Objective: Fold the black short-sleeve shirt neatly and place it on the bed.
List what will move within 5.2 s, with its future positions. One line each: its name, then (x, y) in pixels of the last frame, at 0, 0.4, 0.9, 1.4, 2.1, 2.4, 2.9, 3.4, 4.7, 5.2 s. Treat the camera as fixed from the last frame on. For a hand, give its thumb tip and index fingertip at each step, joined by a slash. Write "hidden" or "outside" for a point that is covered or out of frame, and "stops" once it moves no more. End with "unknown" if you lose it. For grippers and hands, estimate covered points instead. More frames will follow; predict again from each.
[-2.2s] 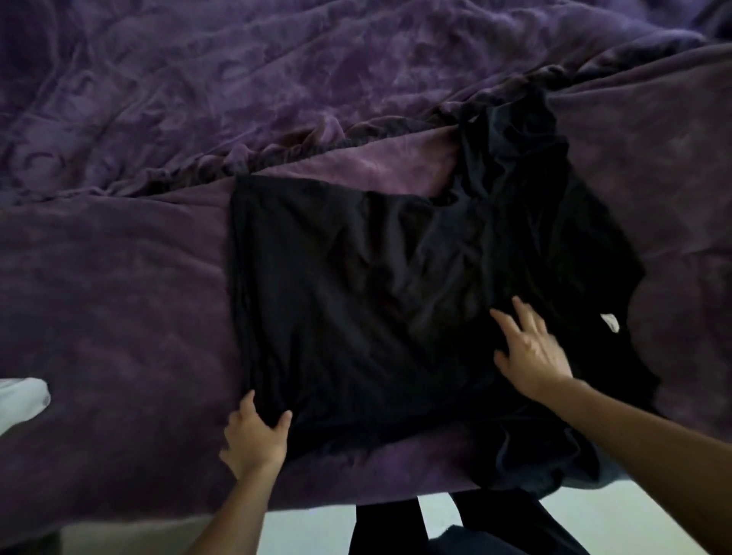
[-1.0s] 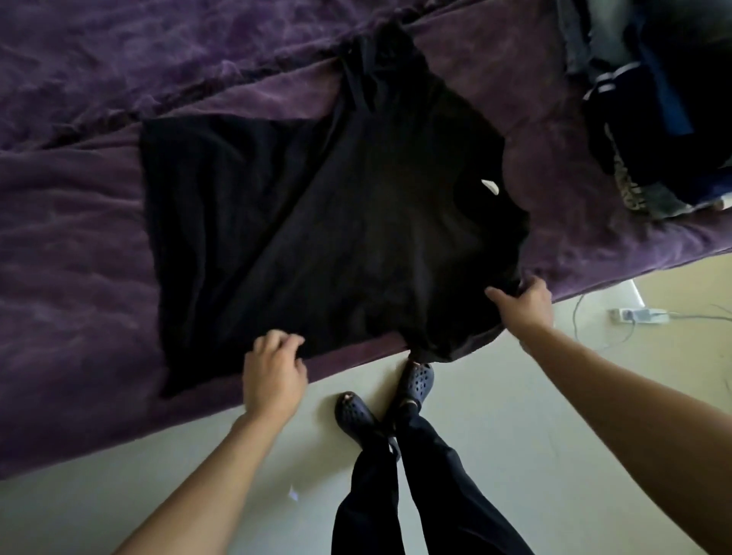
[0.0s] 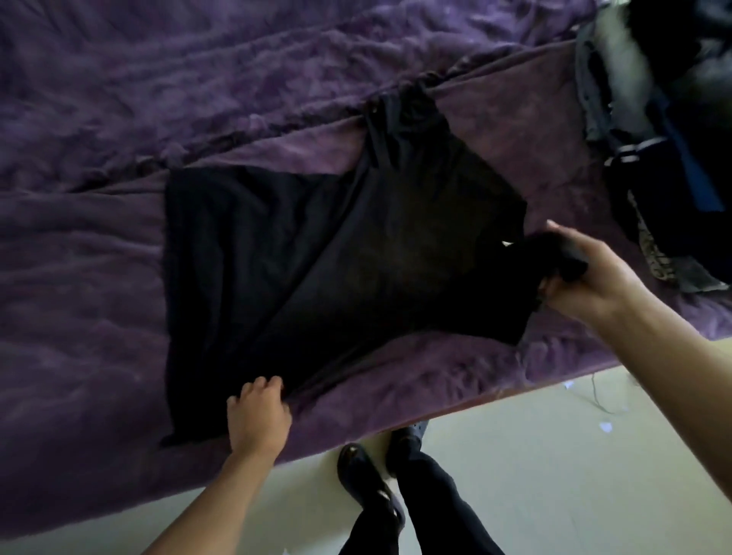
black short-sleeve shirt: (349, 263) (356, 196) (348, 200) (350, 209) (338, 208) (338, 223) (301, 184) (293, 226) (225, 227) (266, 213)
left hand: (281, 406)/(278, 392) (194, 217)/(194, 210) (275, 226)/(274, 218) (291, 199)/(280, 183) (366, 176)/(373, 160) (403, 237)/(410, 213) (294, 252)/(294, 244) (326, 257)/(322, 233) (227, 202)/(206, 152) (259, 207)/(259, 183)
right hand: (548, 222)/(543, 231) (473, 102)/(476, 88) (414, 136)/(428, 130) (413, 100)/(434, 88) (491, 186)/(478, 176) (470, 205)/(482, 202) (365, 175)/(377, 166) (385, 215)/(401, 193) (257, 200)/(273, 161) (312, 221)/(318, 197)

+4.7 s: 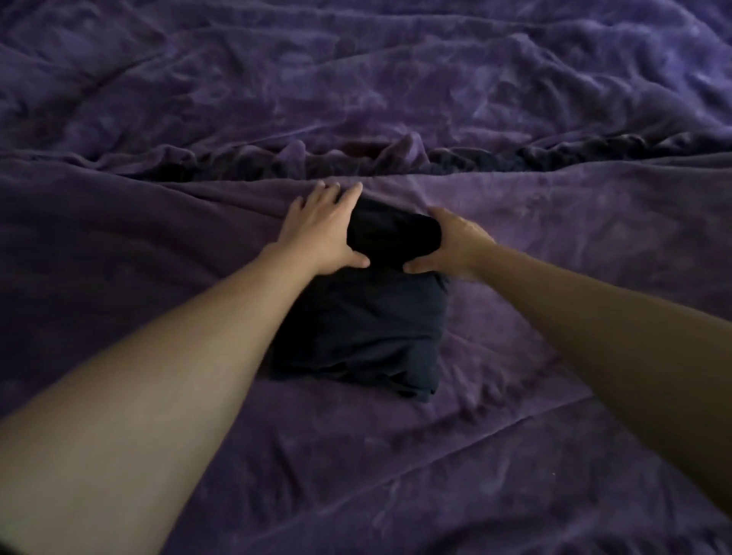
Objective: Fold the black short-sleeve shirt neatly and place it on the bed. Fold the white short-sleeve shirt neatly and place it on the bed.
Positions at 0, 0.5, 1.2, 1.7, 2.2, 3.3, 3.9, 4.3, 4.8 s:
black short-sleeve shirt: (366, 303) (498, 370) hidden hidden outside outside hidden hidden hidden
left hand: (367, 259)/(355, 178) (464, 333)/(468, 291) outside unknown
right hand: (406, 267)/(429, 210) (539, 379)/(564, 352) outside unknown

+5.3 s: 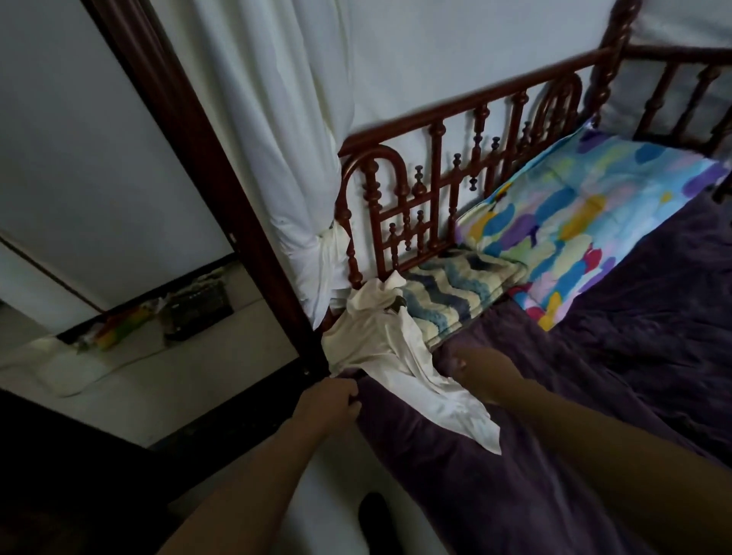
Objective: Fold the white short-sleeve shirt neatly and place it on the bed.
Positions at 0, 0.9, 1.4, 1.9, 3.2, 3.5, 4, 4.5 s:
white printed short-sleeve shirt: (395, 357) (430, 345) (437, 363) (486, 333) (435, 385) (446, 389) (449, 380) (553, 265)
left hand: (360, 398)/(356, 394) (401, 317)/(405, 309) (438, 371)/(438, 361) (497, 291)/(495, 299) (379, 344)/(380, 342) (415, 343)/(420, 333) (431, 322)/(427, 322) (523, 131)/(493, 129)
right hand: (453, 366)/(449, 364) (484, 291)/(478, 293) (537, 360)/(533, 364) (647, 319)/(636, 321) (446, 321)/(446, 328) (493, 332)/(489, 345) (525, 339)/(540, 346) outside/(731, 193)

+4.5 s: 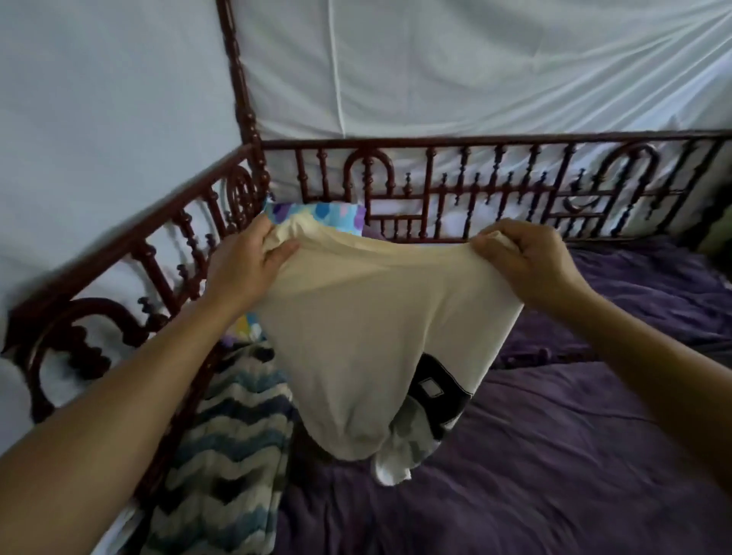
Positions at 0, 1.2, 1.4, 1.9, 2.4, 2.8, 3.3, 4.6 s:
white printed short-sleeve shirt: (377, 332) (690, 417) (689, 403) (642, 347) (621, 407) outside outside (702, 448)
left hand: (297, 239)/(267, 246) (589, 298)/(596, 290) (566, 271)/(582, 274) (611, 229)/(559, 211) (555, 257)/(552, 264) (701, 292)/(701, 297) outside (571, 382)/(564, 377)
right hand: (472, 237)/(472, 247) outside outside outside outside outside outside (706, 382)/(707, 363)

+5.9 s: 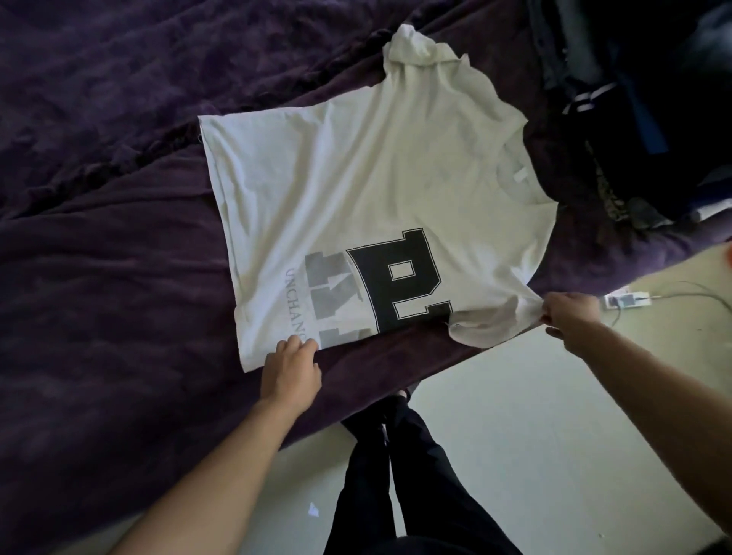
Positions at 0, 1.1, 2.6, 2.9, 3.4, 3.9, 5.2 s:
white printed short-sleeve shirt: (377, 212) (369, 216) (394, 221) (390, 220) (378, 164) (372, 138) (374, 142)
left hand: (315, 358)/(315, 345) (279, 363)/(288, 356) (342, 356)/(348, 342) (295, 354)/(300, 346) (213, 239)/(214, 236) (198, 120)/(192, 114) (344, 162)/(334, 147)
right hand: (545, 307)/(540, 307) (452, 333)/(441, 294) (459, 327)/(478, 299) (518, 319)/(513, 314) (537, 133)/(532, 121) (446, 13)/(446, 9) (446, 49)/(460, 45)

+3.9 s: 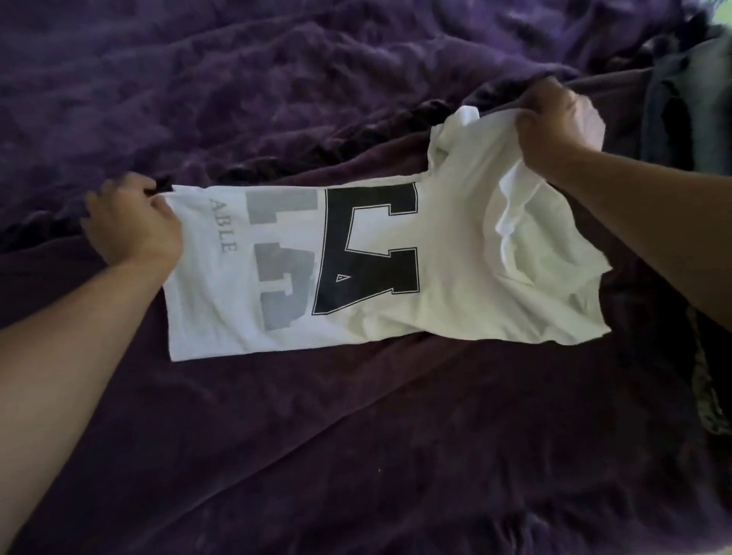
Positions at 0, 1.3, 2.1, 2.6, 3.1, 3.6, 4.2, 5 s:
white printed short-sleeve shirt: (389, 257) (393, 251) (380, 272) (335, 259) (308, 267) (238, 268) (232, 271) (244, 301)
left hand: (155, 201)/(152, 189) (349, 267)/(342, 242) (437, 289)/(458, 269) (300, 304)/(307, 285) (335, 336)/(339, 299) (216, 353)/(224, 333) (194, 300)/(194, 273) (207, 298)/(190, 290)
right hand: (528, 112)/(527, 103) (516, 152)/(535, 145) (541, 220)/(587, 206) (401, 222)/(416, 204) (407, 263)/(436, 248) (282, 235)/(298, 227) (253, 251)/(241, 216) (276, 292)/(295, 262)

